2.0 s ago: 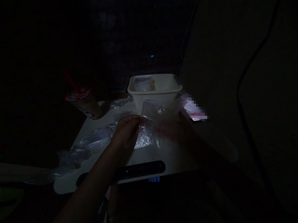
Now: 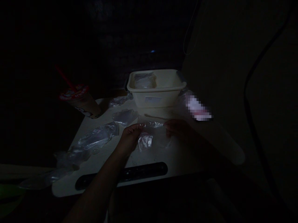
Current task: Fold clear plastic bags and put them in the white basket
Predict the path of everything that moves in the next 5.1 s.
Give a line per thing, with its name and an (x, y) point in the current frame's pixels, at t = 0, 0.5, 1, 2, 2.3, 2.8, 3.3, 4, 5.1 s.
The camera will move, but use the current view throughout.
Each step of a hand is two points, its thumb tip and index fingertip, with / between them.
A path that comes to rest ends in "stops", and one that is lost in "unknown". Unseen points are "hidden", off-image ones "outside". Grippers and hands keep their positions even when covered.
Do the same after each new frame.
right hand: (166, 127)/(164, 127) (168, 126)/(165, 126) (169, 127)/(166, 128) (142, 147)/(143, 130) (150, 145)/(152, 130) (166, 136)/(167, 125) (171, 124)/(167, 122) (170, 123)/(169, 124) (158, 142)/(159, 128)

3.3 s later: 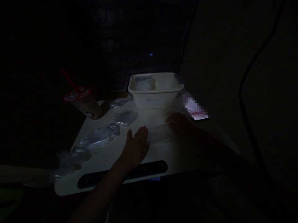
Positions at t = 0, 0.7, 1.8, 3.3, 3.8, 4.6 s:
clear plastic bag: (157, 134) (157, 134) (155, 134) (150, 135) (144, 120) (147, 121)
left hand: (148, 143)/(149, 130) (148, 143)/(149, 131) (148, 143)/(149, 130) (140, 128)/(141, 123) (142, 122)/(144, 117) (144, 122)/(144, 123)
right hand: (170, 124)/(166, 122) (169, 124)/(169, 124) (158, 141)/(159, 128) (152, 123)/(152, 123) (154, 110)/(153, 109) (151, 120)/(154, 123)

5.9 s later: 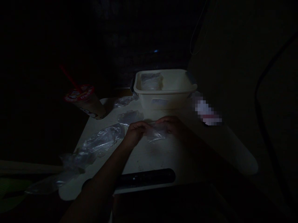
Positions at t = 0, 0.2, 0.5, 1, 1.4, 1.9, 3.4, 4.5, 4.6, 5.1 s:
clear plastic bag: (156, 131) (161, 135) (161, 137) (159, 137) (158, 140) (158, 141) (158, 140) (159, 140) (159, 140) (162, 140)
left hand: (147, 130)/(150, 128) (147, 128)/(149, 129) (153, 129)/(155, 124) (158, 138)/(157, 127) (159, 144)/(157, 130) (160, 145)/(158, 130) unknown
right hand: (161, 124)/(156, 124) (164, 126)/(157, 126) (168, 133)/(161, 130) (163, 140)/(158, 129) (158, 146)/(156, 131) unknown

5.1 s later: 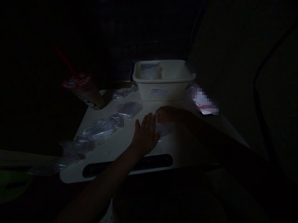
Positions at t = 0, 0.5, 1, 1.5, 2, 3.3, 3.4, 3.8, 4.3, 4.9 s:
clear plastic bag: (161, 129) (161, 129) (159, 127) (156, 123) (154, 121) (150, 114) (151, 113) (158, 52) (148, 65) (148, 70)
left hand: (160, 133)/(155, 117) (160, 133)/(155, 118) (152, 120)/(151, 115) (148, 119)/(148, 121) (146, 116)/(146, 119) (142, 115)/(144, 116) (140, 115)/(141, 112) (144, 118)/(142, 106) (143, 118)/(141, 108) (143, 117)/(147, 113)
right hand: (158, 122)/(158, 120) (156, 124)/(158, 124) (157, 120)/(158, 121) (158, 116)/(157, 117) (157, 116)/(157, 117) (158, 113)/(160, 118) (159, 111)/(160, 115) (164, 54)/(169, 61) (151, 61)/(153, 62) (145, 66)/(138, 66)

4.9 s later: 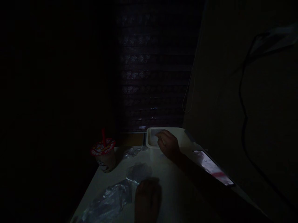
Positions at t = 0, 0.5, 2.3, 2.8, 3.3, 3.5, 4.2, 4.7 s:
clear plastic bag: (139, 172) (139, 171) (165, 179) (167, 178) (167, 178) (166, 177) (171, 173) (166, 170)
long crumpled clear plastic: hidden hidden hidden hidden (106, 177) (119, 167) (119, 170) (119, 170)
pack of clear plastic bags: (109, 201) (109, 201) (109, 201) (109, 201) (127, 204) (137, 206) (131, 202) (131, 202)
left hand: (157, 188)/(160, 182) (144, 184)/(147, 180) unknown
right hand: (159, 139)/(154, 138) (152, 171)/(151, 173) (173, 172)/(171, 171) (174, 172)/(172, 171) (174, 172)/(172, 171) (174, 172)/(172, 170) (180, 164)/(176, 168) (179, 163)/(176, 164)

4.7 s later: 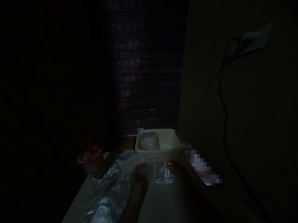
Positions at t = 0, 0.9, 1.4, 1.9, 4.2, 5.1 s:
clear plastic bag: (157, 173) (156, 174) (161, 186) (165, 197) (167, 196) (156, 191)
left hand: (148, 172)/(145, 166) (135, 169)/(139, 172) (146, 173)/(147, 174) (149, 178)/(153, 179) outside (137, 195)/(135, 184)
right hand: (169, 165)/(167, 166) (174, 169)/(175, 174) (175, 191)/(174, 192) outside (179, 196)/(171, 189) (180, 201)/(170, 192)

